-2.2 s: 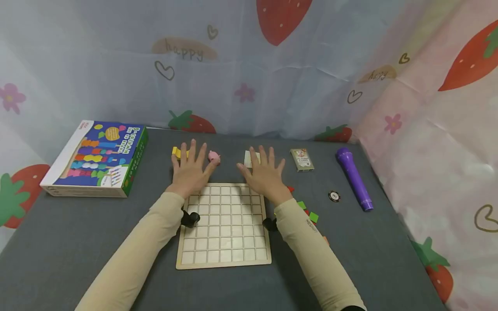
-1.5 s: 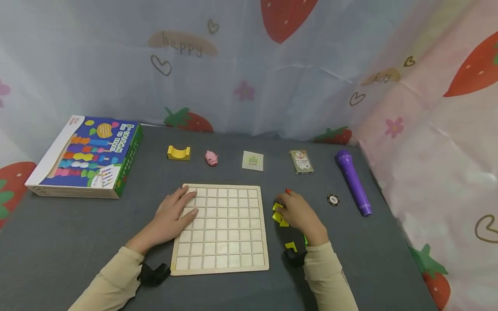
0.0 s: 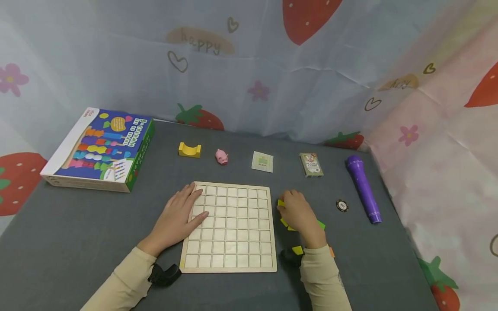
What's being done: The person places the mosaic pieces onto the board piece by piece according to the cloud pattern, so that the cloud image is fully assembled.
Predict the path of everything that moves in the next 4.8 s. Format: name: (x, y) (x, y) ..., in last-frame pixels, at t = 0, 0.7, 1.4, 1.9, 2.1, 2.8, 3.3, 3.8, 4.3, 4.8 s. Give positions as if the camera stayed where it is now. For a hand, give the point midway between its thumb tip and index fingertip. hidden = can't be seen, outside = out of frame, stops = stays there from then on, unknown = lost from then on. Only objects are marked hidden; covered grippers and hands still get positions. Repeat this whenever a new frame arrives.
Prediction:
yellow quarter-circle mosaic piece: (281, 203) (225, 200) stops
yellow quarter-circle mosaic piece: hidden (291, 215) (291, 215) (291, 215) (291, 215) (291, 215) (291, 215) (288, 211) (287, 208) (286, 205)
right hand: (273, 201) (223, 197) (220, 197) (222, 198) (224, 197) (287, 205) (285, 209) (282, 207) (281, 205) (280, 202)

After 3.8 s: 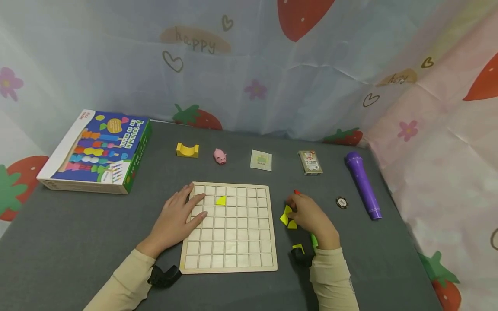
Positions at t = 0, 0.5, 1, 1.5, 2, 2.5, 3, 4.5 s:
yellow quarter-circle mosaic piece: (288, 210) (286, 207) (285, 203) (262, 200) (244, 201) stops
right hand: (281, 205) (280, 204) (279, 200) (259, 198) (241, 199) (239, 199) (239, 198) (321, 243)

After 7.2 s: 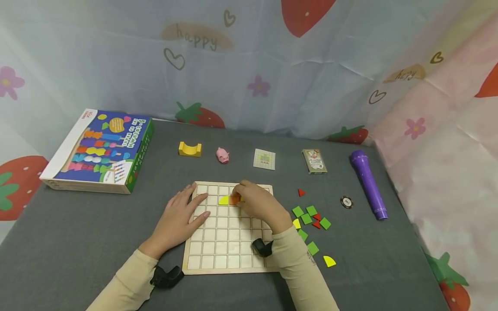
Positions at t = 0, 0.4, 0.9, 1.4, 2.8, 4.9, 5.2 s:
yellow quarter-circle mosaic piece: (296, 224) (296, 224) (296, 224) (296, 224) (296, 218) (254, 212) (255, 212)
right hand: (233, 198) (234, 197) (278, 191) (303, 209) (291, 216) (251, 207) (260, 206)

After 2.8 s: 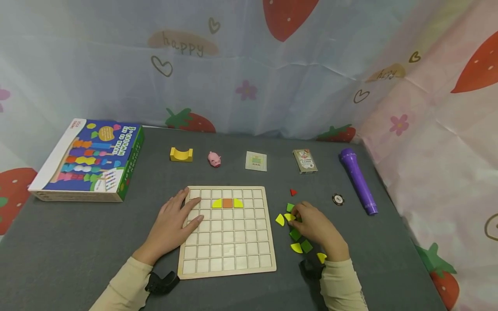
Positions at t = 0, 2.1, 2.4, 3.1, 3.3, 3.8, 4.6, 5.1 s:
yellow quarter-circle mosaic piece: (289, 217) (248, 213) stops
right hand: (284, 215) (244, 209) (253, 207) (296, 216) (295, 217) (294, 213) (280, 214) (273, 216)

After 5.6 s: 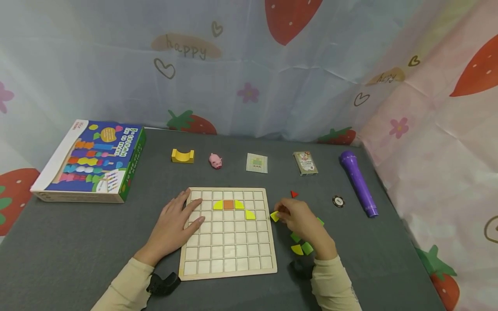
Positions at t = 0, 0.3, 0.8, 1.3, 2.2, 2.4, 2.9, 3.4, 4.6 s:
yellow quarter-circle mosaic piece: (275, 216) (259, 218) (250, 225) stops
yellow quarter-circle mosaic piece: (324, 259) (324, 259) (324, 259) (324, 259) (324, 259) (324, 259) (324, 259) (324, 259) (283, 214)
right hand: (270, 210) (258, 213) (250, 218) (250, 220) (238, 207) (245, 204) (292, 216) (316, 252) (277, 215)

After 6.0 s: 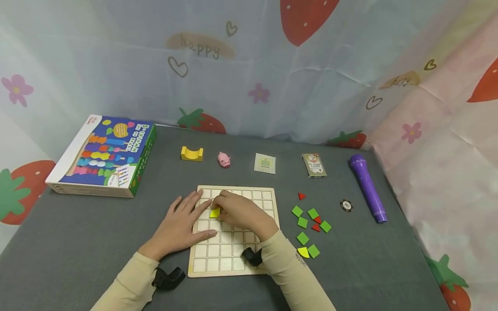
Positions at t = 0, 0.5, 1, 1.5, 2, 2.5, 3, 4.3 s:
yellow quarter-circle mosaic piece: (303, 252) (303, 252) (303, 252) (303, 252) (303, 252) (304, 252) (300, 249) (218, 225)
right hand: (216, 209) (215, 211) (216, 210) (239, 207) (288, 227) (299, 248) (294, 246) (220, 221)

